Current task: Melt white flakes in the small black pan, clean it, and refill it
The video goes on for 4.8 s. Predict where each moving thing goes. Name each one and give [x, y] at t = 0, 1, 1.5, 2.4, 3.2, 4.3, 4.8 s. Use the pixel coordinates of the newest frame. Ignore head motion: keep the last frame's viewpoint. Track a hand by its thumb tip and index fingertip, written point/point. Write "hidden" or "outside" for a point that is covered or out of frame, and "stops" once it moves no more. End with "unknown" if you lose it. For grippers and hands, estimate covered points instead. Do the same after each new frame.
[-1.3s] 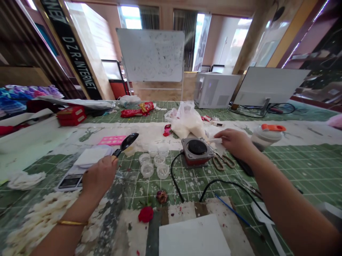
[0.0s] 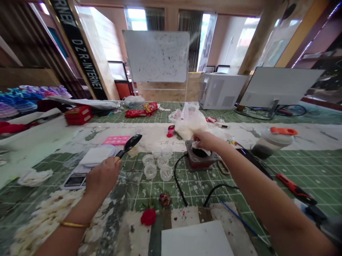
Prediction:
small black pan with wooden handle: [130, 144] [132, 145] [131, 144] [132, 146] [130, 143] [126, 137] [183, 167]
crumpled white tissue: [198, 146] [198, 146] [197, 144] [199, 154] [218, 174] [216, 178] [211, 172]
left hand: [119, 162]/[112, 165] [122, 162]/[114, 163] [120, 161]/[113, 164] [122, 162]/[114, 165] [121, 161]/[113, 164] [121, 157]/[123, 165] [174, 203]/[174, 224]
right hand: [200, 146]/[196, 145] [202, 146]/[198, 147] [200, 145]/[197, 143] [201, 153]/[198, 152] [224, 177]/[223, 172] [221, 181]/[220, 175] [223, 180]/[214, 170]

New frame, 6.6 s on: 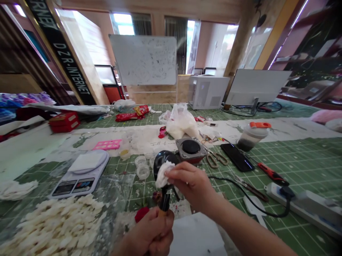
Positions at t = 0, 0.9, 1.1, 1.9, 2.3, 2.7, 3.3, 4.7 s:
small black pan with wooden handle: [166, 169] [164, 174] [168, 170] [157, 171] [159, 169] [162, 175] [161, 174] [121, 169]
crumpled white tissue: [163, 174] [175, 171] [159, 184] [177, 180] [163, 185] [174, 170] [164, 172] hidden
left hand: [171, 220]/[163, 231] [172, 223]/[164, 233] [176, 223]/[168, 232] [163, 226]/[154, 238] [163, 225]/[156, 237] [167, 229]/[158, 241] [169, 223]/[163, 237] [117, 210]/[106, 226]
right hand: [173, 178]/[165, 174] [180, 177]/[173, 171] [169, 192]/[157, 188] [185, 188]/[174, 181] [175, 193]/[168, 190] [179, 175]/[170, 171] [172, 179]/[159, 173] [203, 208]/[198, 209]

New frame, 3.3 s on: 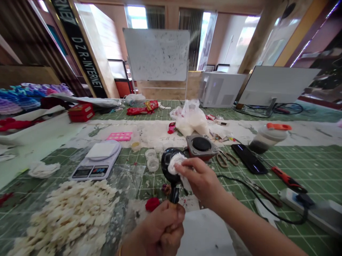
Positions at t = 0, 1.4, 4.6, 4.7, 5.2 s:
small black pan with wooden handle: [174, 167] [138, 158] [203, 143] stops
crumpled white tissue: [177, 165] hidden [239, 217] stops
pinch of white flakes: hidden hidden [162, 142] [178, 137] [203, 140]
left hand: [183, 214]/[175, 226] [133, 196]/[123, 209] [163, 145]/[161, 146] [177, 141]/[175, 142] [196, 138]/[191, 137]
right hand: [186, 173]/[174, 165] [214, 204]/[208, 204] outside outside outside

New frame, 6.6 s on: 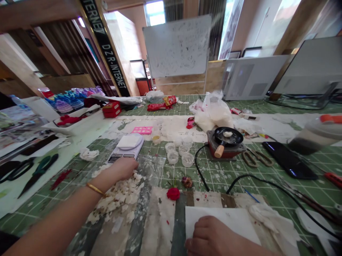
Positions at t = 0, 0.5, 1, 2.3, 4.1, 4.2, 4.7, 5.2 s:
crumpled white tissue: [274, 225] [274, 225] [274, 225] [274, 225] [274, 225] [274, 225] [261, 211] [261, 208]
pinch of white flakes: [135, 171] [190, 143] [227, 136] [221, 136] hidden hidden hidden hidden
pinch of white flakes: hidden hidden hidden [130, 171] [236, 133] [236, 133] hidden hidden
left hand: [131, 172]/[134, 172] [189, 145]/[188, 144] [230, 132]/[228, 127] [127, 173]/[128, 172] [233, 128]/[232, 122] [227, 124]/[226, 118] [220, 139]/[216, 130] [219, 142]/[214, 129]
right hand: outside [195, 253]/[193, 251] [196, 250]/[194, 244] [188, 250]/[190, 251] [197, 247]/[199, 239] [198, 246]/[194, 239] [281, 224]/[263, 212] [278, 212]/[260, 204]

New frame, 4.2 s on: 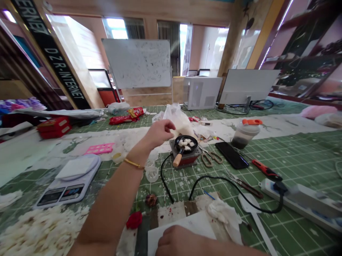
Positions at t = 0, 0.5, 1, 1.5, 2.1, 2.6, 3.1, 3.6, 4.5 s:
crumpled white tissue: [224, 216] [215, 209] [213, 207] [200, 184] [204, 173] [212, 180] stops
thin blue stirring stick: [210, 196] [210, 196] [210, 196] [210, 196] [210, 196] [215, 203] [218, 177] [207, 127] [197, 140]
left hand: [176, 136]/[175, 130] [164, 152]/[161, 144] [162, 156]/[159, 144] [166, 157]/[161, 149] [195, 175]/[199, 178] [177, 158]/[173, 154] [166, 158]/[169, 159] [169, 157]/[166, 160] [168, 155]/[166, 159]
right hand: outside [226, 216]/[215, 210] [221, 207]/[210, 203] [199, 185]/[196, 177] [215, 185]/[202, 175] [225, 207]/[224, 210] [218, 182]/[209, 171] [202, 122]/[198, 126] [196, 133]/[197, 137]

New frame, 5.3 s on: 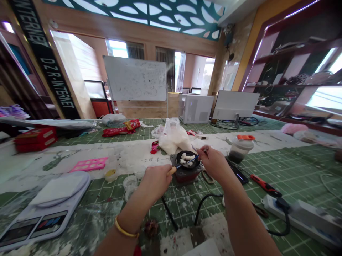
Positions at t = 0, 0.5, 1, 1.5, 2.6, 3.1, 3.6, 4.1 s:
thin blue stirring stick: [199, 156] [193, 156] [196, 158] [193, 157] [196, 160] [190, 160] [195, 159] [190, 160]

